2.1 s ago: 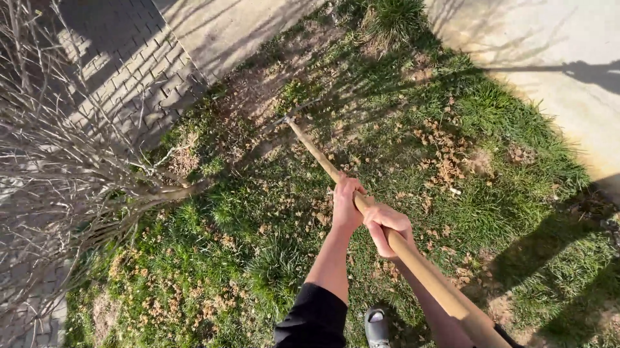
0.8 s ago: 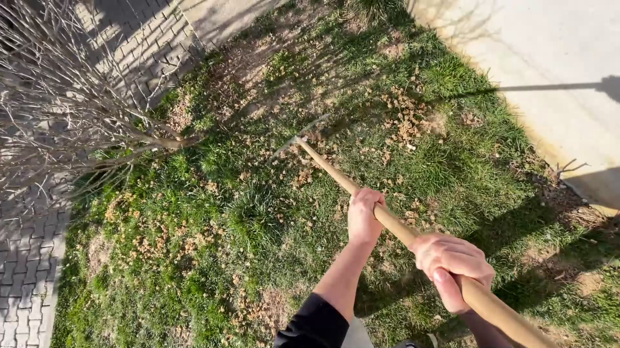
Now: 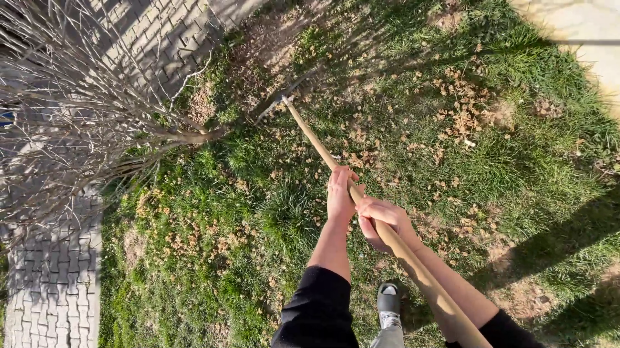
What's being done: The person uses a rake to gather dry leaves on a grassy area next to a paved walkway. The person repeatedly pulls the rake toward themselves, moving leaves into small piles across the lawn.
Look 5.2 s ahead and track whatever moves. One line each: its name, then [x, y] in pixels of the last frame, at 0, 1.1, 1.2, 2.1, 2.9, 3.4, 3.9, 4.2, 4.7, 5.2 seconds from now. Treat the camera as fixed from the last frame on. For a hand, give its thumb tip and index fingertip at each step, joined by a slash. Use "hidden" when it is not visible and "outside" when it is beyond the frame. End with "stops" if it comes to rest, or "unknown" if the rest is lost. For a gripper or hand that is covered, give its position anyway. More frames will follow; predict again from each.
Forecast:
wooden-handled rake: [347, 184] outside outside [331, 190] [353, 122] [344, 72] [324, 87] [315, 126] [329, 96] [343, 95]
pile of dry leaves: [358, 155] [427, 288] [425, 289] [367, 157] stops
left hand: [364, 186]/[355, 179] outside outside [409, 205]/[410, 198] [359, 180]/[353, 186] [346, 94]/[351, 98] [325, 116]/[331, 121] [311, 168]/[316, 174] [325, 129]/[329, 138] [337, 118]/[349, 123]
right hand: [361, 215]/[364, 224] outside outside [299, 235]/[312, 239] [339, 149]/[340, 149] [344, 85]/[350, 79] [324, 96]/[331, 86] [315, 135]/[324, 125] [330, 107]/[337, 97] [345, 98]/[351, 92]

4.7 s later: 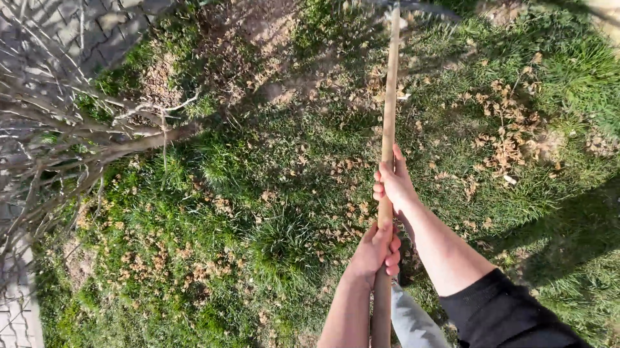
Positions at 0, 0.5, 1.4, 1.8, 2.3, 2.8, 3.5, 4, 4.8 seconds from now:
wooden-handled rake: [387, 155] [397, 142] [376, 269] [383, 190] [380, 147] [365, 236] [408, 315] [458, 275] outside
left hand: [388, 220]/[395, 237] [397, 190]/[412, 196] outside [385, 253]/[395, 253] [381, 193]/[395, 197] [373, 308]/[383, 310] outside [460, 337]/[473, 344] outside
right hand: [380, 164]/[389, 146] [394, 141]/[399, 128] [370, 282]/[376, 257] [379, 192]/[384, 173] [377, 148]/[384, 136] [361, 247]/[369, 225] [401, 326]/[410, 297] [451, 268]/[457, 248] outside

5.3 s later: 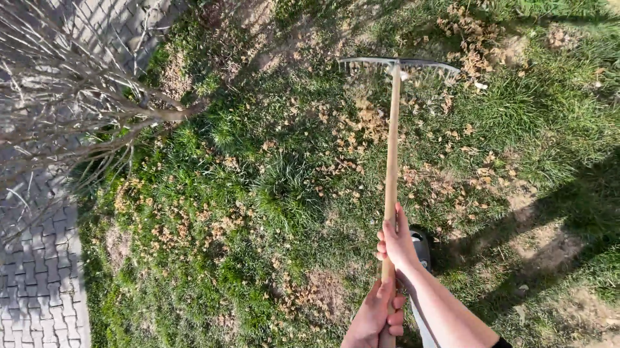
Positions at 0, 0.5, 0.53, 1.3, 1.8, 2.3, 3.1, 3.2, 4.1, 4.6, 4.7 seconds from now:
wooden-handled rake: [390, 198] [462, 79] [464, 72] [443, 124] [400, 161] [444, 53] [423, 140] [419, 159] [394, 186] [410, 116] [410, 117]
left hand: [389, 273]/[398, 285] [459, 137]/[467, 141] [461, 128]/[470, 132] [428, 183]/[439, 190] [385, 259]/[387, 257] [435, 118]/[441, 121] [410, 208]/[416, 225] [405, 231]/[413, 248] [389, 243]/[406, 254] [402, 151]/[422, 159] [401, 159]/[421, 166]
right hand: [384, 220]/[393, 200] [450, 86]/[462, 72] [452, 79]/[466, 66] [430, 137]/[446, 124] [383, 190]/[401, 173] [421, 82]/[445, 64] [404, 167]/[427, 142] [400, 187]/[423, 161] [380, 205]/[403, 180] [399, 128]/[411, 115] [400, 135]/[412, 119]

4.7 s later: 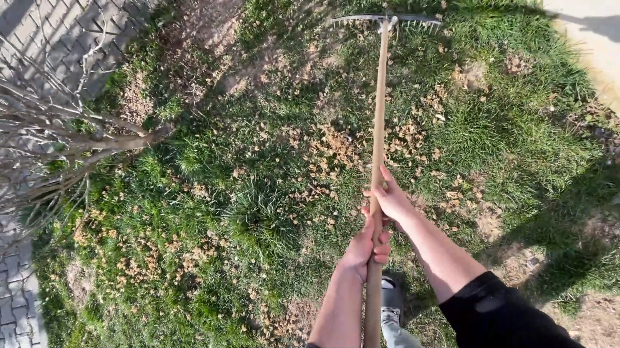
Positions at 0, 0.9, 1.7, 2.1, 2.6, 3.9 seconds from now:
wooden-handled rake: [377, 169] [364, 317] outside outside outside [590, 322]
pile of dry leaves: [337, 145] [343, 161] [349, 183] stops
left hand: [369, 215]/[390, 222] outside outside outside outside [549, 260]/[533, 271]
right hand: [368, 187]/[381, 167] outside/[362, 327] outside outside outside outside

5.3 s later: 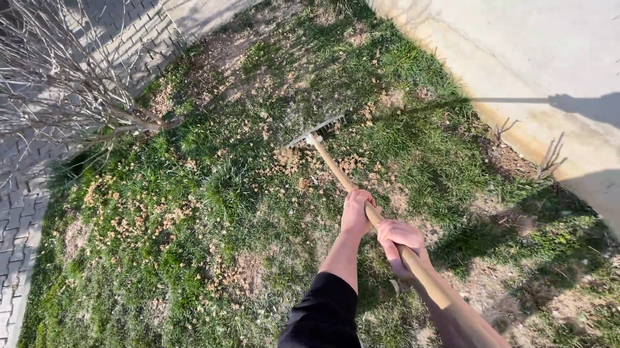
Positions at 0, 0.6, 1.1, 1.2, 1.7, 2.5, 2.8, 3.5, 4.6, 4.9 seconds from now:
wooden-handled rake: [358, 197] [397, 209] [375, 135] [373, 137] [383, 179] [442, 200] [423, 134] [412, 116] [445, 141] [428, 123]
pile of dry leaves: [295, 166] [318, 180] stops
left hand: [378, 209]/[374, 206] [412, 215]/[413, 219] [385, 155]/[387, 151] [392, 158]/[388, 152] [399, 198]/[397, 193] [452, 202]/[452, 209] [430, 148]/[433, 147] [422, 139]/[419, 137] [443, 157]/[447, 158] [429, 143]/[432, 142]
right hand: [383, 237]/[387, 252] [436, 283]/[435, 294] [381, 161]/[379, 170] [383, 165]/[375, 170] [403, 219]/[396, 228] [496, 269]/[490, 283] [448, 169]/[438, 173] [439, 137]/[430, 146] [512, 175]/[504, 190] [456, 136]/[455, 150]

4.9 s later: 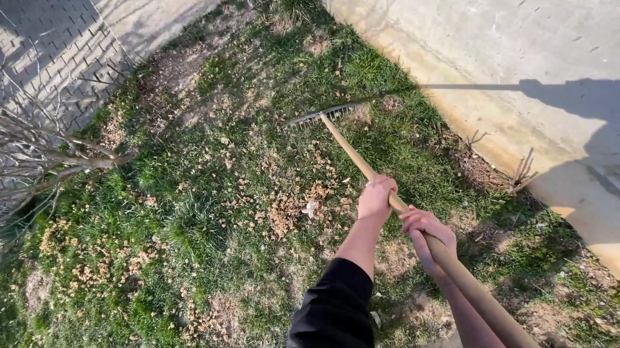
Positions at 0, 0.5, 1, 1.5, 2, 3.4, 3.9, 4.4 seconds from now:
wooden-handled rake: [382, 188] [367, 180] [393, 256] [380, 215] [327, 137] [368, 307] [263, 190] [256, 193]
pile of dry leaves: [289, 211] [289, 211] [306, 243] [288, 215] [288, 215] [287, 228] [280, 215] [280, 215]
left hand: [389, 196]/[391, 197] [383, 186]/[380, 189] [408, 242]/[404, 252] [399, 209]/[393, 218] [348, 145]/[341, 144] [388, 282]/[385, 292] [285, 188]/[285, 190] [278, 196]/[275, 195]
right hand: [407, 227]/[407, 241] [381, 206]/[383, 219] [441, 293]/[449, 311] [422, 258]/[425, 271] [339, 152]/[340, 159] outside [275, 213]/[276, 223] [257, 211]/[263, 213]

